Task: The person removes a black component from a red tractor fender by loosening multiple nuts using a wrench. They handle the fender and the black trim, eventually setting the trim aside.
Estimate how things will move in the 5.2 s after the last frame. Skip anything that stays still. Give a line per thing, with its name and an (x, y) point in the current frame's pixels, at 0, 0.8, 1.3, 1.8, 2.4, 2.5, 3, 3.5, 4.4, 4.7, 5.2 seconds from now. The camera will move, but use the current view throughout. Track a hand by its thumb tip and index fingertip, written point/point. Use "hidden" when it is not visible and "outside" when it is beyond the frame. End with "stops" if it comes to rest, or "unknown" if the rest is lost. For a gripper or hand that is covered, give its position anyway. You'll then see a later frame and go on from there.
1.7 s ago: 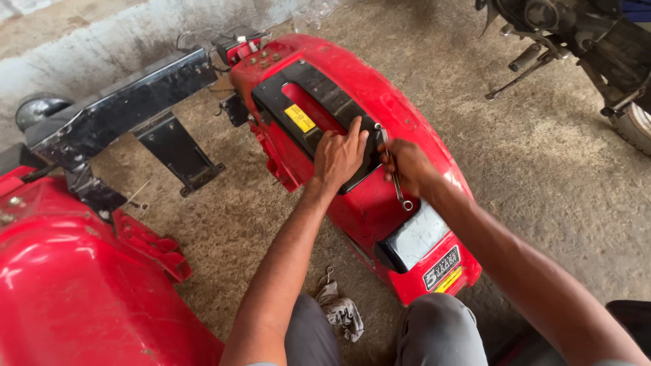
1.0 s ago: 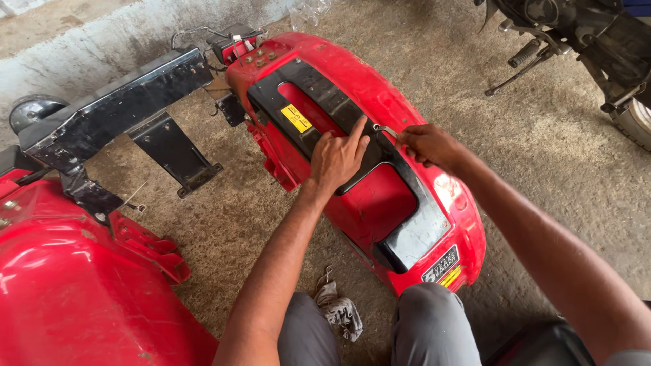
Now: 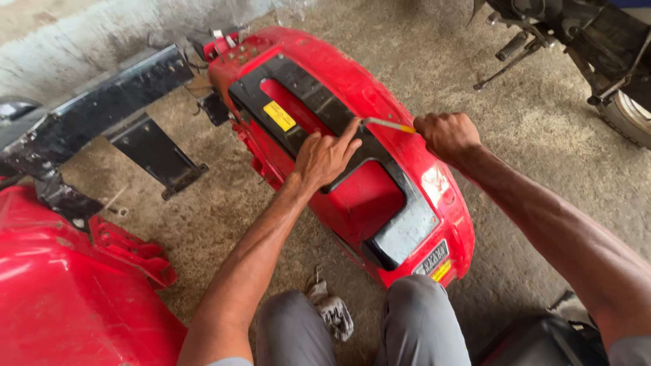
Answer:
ring wrench with yellow band: (407, 129) (410, 124) (409, 101) (398, 78) (380, 72) (370, 72) (345, 141) (418, 142) (297, 57) (288, 74) (292, 61)
left hand: (357, 143)/(356, 116) (353, 143)/(353, 120) (364, 142)/(363, 116) (363, 139)/(354, 127) (302, 121)/(272, 109) (291, 128)/(265, 120) (281, 141)/(277, 138) (268, 139)/(273, 139) (252, 128)/(278, 115) (259, 125)/(284, 119) (256, 127)/(282, 125)
right hand: (426, 129)/(425, 127) (433, 128)/(428, 126) (427, 83)/(421, 74) (418, 60)/(398, 24) (378, 16)/(374, 15) (354, 13)/(353, 13) (295, 160)/(305, 162) (426, 145)/(422, 125) (304, 60)/(296, 53) (299, 74)/(296, 64) (293, 65)/(291, 54)

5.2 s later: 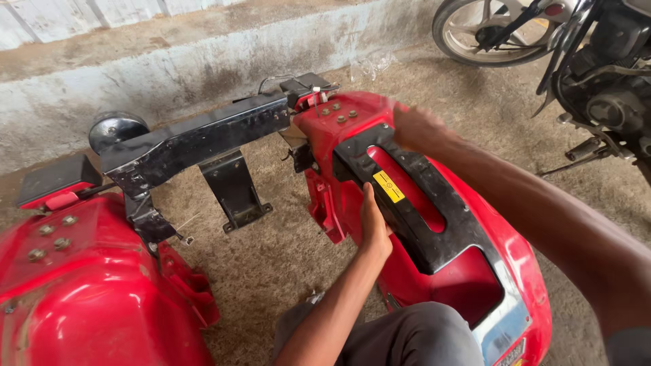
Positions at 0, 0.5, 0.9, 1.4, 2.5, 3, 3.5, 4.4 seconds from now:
ring wrench with yellow band: (405, 131) (415, 121) (415, 137) (419, 125) (418, 101) (415, 104) (357, 106) (429, 107)
left hand: (365, 187)/(383, 187) (357, 188)/(398, 183) (361, 209)/(382, 198) (359, 203)/(392, 203) (382, 206)/(385, 210) (401, 207)/(389, 209) (397, 210)/(394, 207) (352, 209)/(351, 202)
right hand: (403, 134)/(401, 122) (422, 135)/(407, 119) (422, 141)/(417, 131) (426, 134)/(441, 135) (427, 92)/(422, 84) (430, 88)/(436, 63) (317, 90)/(320, 88) (466, 150)/(455, 151)

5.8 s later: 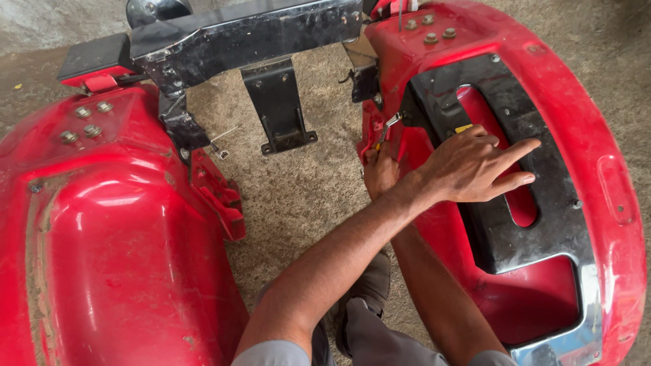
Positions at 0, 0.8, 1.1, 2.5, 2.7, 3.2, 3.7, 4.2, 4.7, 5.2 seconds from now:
ring wrench with yellow band: (379, 144) (379, 152) (385, 161) (369, 78) (365, 83) (364, 116) (389, 165) (361, 86) (387, 159) (358, 82)
left hand: (528, 179)/(534, 137) (533, 179)/(550, 146) (528, 176)/(548, 147) (396, 4)/(389, 7) (338, 6)/outside (337, 24)/outside (344, 29)/outside outside (333, 4)/outside (329, 1)/outside
right hand: (372, 151)/(375, 151) (373, 153)/(370, 162) (376, 159)/(372, 166) (368, 38)/(346, 46) (363, 58)/(344, 71) (355, 106)/(346, 109) (396, 178)/(384, 181) (361, 66)/(342, 59) (381, 169)/(377, 182) (359, 66)/(335, 67)

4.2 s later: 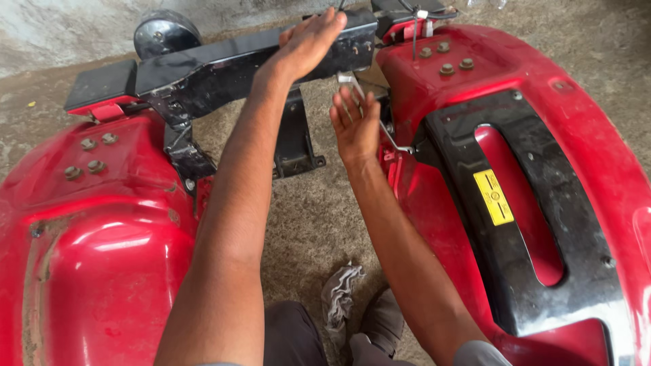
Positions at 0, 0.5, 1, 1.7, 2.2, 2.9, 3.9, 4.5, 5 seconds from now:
ring wrench with yellow band: (374, 116) (401, 195) (371, 111) (409, 181) (389, 160) (378, 134) (394, 184) (367, 142) (397, 194)
left hand: (339, 27)/(329, 10) (345, 33)/(335, 5) (341, 29)/(333, 4) (345, 31)/(333, 11) (340, 25)/(330, 7) (338, 20)/(328, 4) (341, 24)/(332, 7) (337, 25)/(332, 10) (343, 28)/(342, 22)
right hand: (374, 95)/(354, 86) (394, 206)/(389, 219) (372, 96)/(346, 95) (420, 173)/(413, 171) (373, 148)/(363, 150) (369, 115)/(345, 112) (378, 178)/(374, 188) (368, 128)/(363, 129) (393, 189)/(383, 190)

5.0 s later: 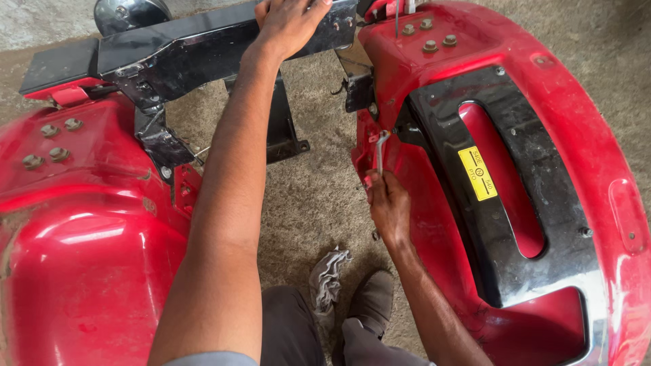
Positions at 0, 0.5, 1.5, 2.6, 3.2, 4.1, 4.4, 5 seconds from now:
ring wrench with yellow band: (379, 179) (383, 176) (381, 166) (392, 188) (364, 145) (350, 234) (351, 237) (351, 239)
left hand: (323, 7)/(322, 2) (337, 30)/outside (368, 97)/(370, 87) (381, 136)/(384, 125) (335, 164)/(342, 160) (343, 187)/(360, 188) (347, 192)/(363, 195) (350, 193)/(365, 197)
right hand: (375, 174)/(366, 175) (379, 169)/(374, 169) (380, 159)/(376, 159) (401, 193)/(394, 185) (360, 130)/(353, 129) (377, 161)/(377, 149) (388, 147)/(391, 138) (374, 157)/(378, 147)

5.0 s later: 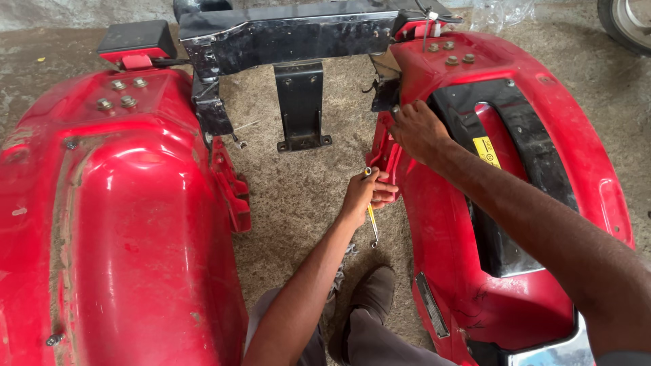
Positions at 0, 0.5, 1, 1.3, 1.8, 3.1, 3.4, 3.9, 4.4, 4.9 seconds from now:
ring wrench with yellow band: (370, 210) (372, 209) (374, 206) (388, 203) (465, 159) (568, 115) (565, 96) (548, 72) (487, 58) (544, 94)
left hand: (374, 169)/(386, 176) (377, 171)/(388, 177) (377, 167)/(388, 170) (374, 155)/(399, 157) (435, 118)/(447, 122) (515, 98)/(525, 90) (512, 98)/(523, 89) (508, 90)/(519, 80) (466, 37)/(464, 25) (483, 63)/(481, 68)
right hand: (399, 139)/(403, 132) (399, 136)/(404, 129) (399, 145)/(391, 131) (396, 163)/(393, 154) (469, 175)/(465, 157) (604, 131)/(592, 127) (603, 78)/(604, 83) (591, 52)/(581, 53) (442, 19)/(452, 18) (538, 134)/(537, 128)

